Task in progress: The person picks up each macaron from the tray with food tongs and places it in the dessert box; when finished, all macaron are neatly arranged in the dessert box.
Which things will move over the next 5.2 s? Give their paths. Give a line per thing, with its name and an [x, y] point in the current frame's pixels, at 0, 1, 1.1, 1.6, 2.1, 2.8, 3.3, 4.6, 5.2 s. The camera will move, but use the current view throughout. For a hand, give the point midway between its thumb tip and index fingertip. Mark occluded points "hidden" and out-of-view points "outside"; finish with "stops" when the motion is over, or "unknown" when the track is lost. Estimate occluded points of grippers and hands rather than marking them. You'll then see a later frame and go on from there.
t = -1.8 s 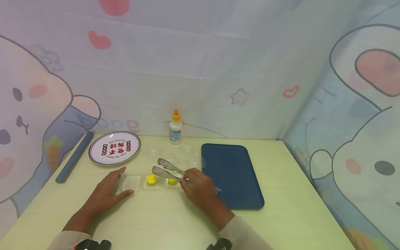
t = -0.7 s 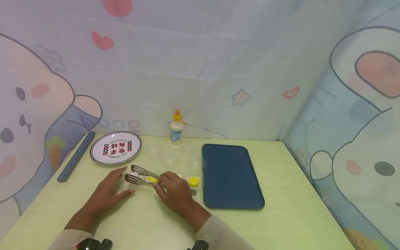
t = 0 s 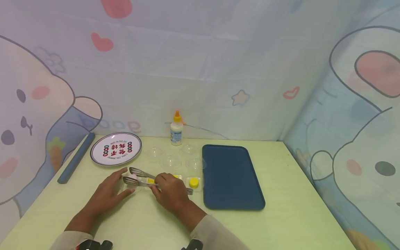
metal food tongs: [155, 182] [153, 184] [153, 183] [171, 181] [196, 179] [243, 179] [267, 179] [278, 181] [278, 182]
right hand: [155, 181] [153, 181] [153, 181] [169, 179] [193, 176] [236, 174] [257, 172] [270, 175] [269, 176]

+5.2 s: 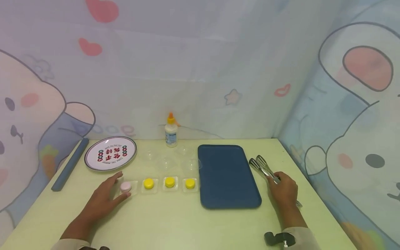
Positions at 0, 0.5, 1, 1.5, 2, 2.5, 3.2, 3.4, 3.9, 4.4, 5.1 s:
left hand: [129, 180] [126, 175] [149, 167] [171, 161] [182, 158] [183, 160] [184, 161] [185, 162] [186, 161] [183, 152] [184, 160]
right hand: [265, 173] [264, 170] [239, 163] [211, 160] [200, 160] stops

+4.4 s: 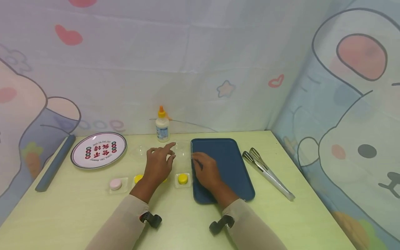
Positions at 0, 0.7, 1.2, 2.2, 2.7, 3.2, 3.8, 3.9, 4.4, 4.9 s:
clear plastic dome lid: [182, 152] [183, 156] [181, 166] [183, 174] stops
left hand: [175, 147] [177, 155] [176, 165] [178, 172] stops
right hand: [192, 156] [192, 155] [187, 164] [187, 171] stops

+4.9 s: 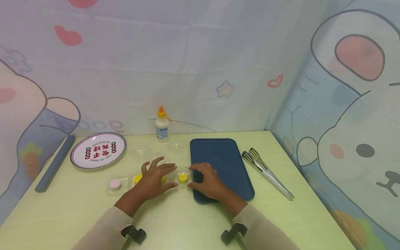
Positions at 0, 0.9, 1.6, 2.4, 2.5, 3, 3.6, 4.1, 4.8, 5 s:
left hand: [177, 173] [176, 175] [162, 162] [158, 161] [159, 162] [158, 159] [156, 154] [158, 159] stops
right hand: [188, 173] [187, 174] [187, 173] [187, 173] [187, 173] [187, 173] [182, 164] [173, 157] stops

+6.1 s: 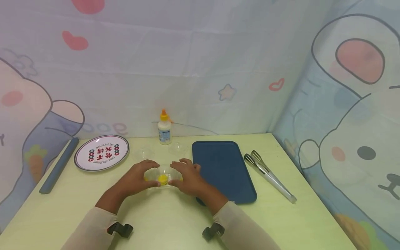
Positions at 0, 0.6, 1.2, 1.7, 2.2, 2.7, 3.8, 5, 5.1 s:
left hand: [161, 172] [161, 174] [160, 175] [161, 175] [162, 174] [162, 175] [162, 173] [151, 159] [151, 160]

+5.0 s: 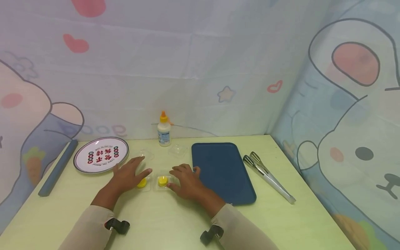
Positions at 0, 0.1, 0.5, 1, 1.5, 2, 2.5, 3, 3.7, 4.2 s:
clear plastic dome lid: [144, 155] [144, 155] [146, 158] [157, 153] [168, 160] [166, 162] [164, 165] [159, 169] [148, 174] [142, 179]
left hand: [150, 161] [150, 161] [149, 160] [153, 157] [160, 160] [158, 156] [156, 159] [154, 164] [145, 171] [142, 176]
right hand: [169, 175] [169, 175] [169, 174] [171, 166] [176, 161] [176, 161] [174, 165] [168, 168] [156, 172] [151, 175]

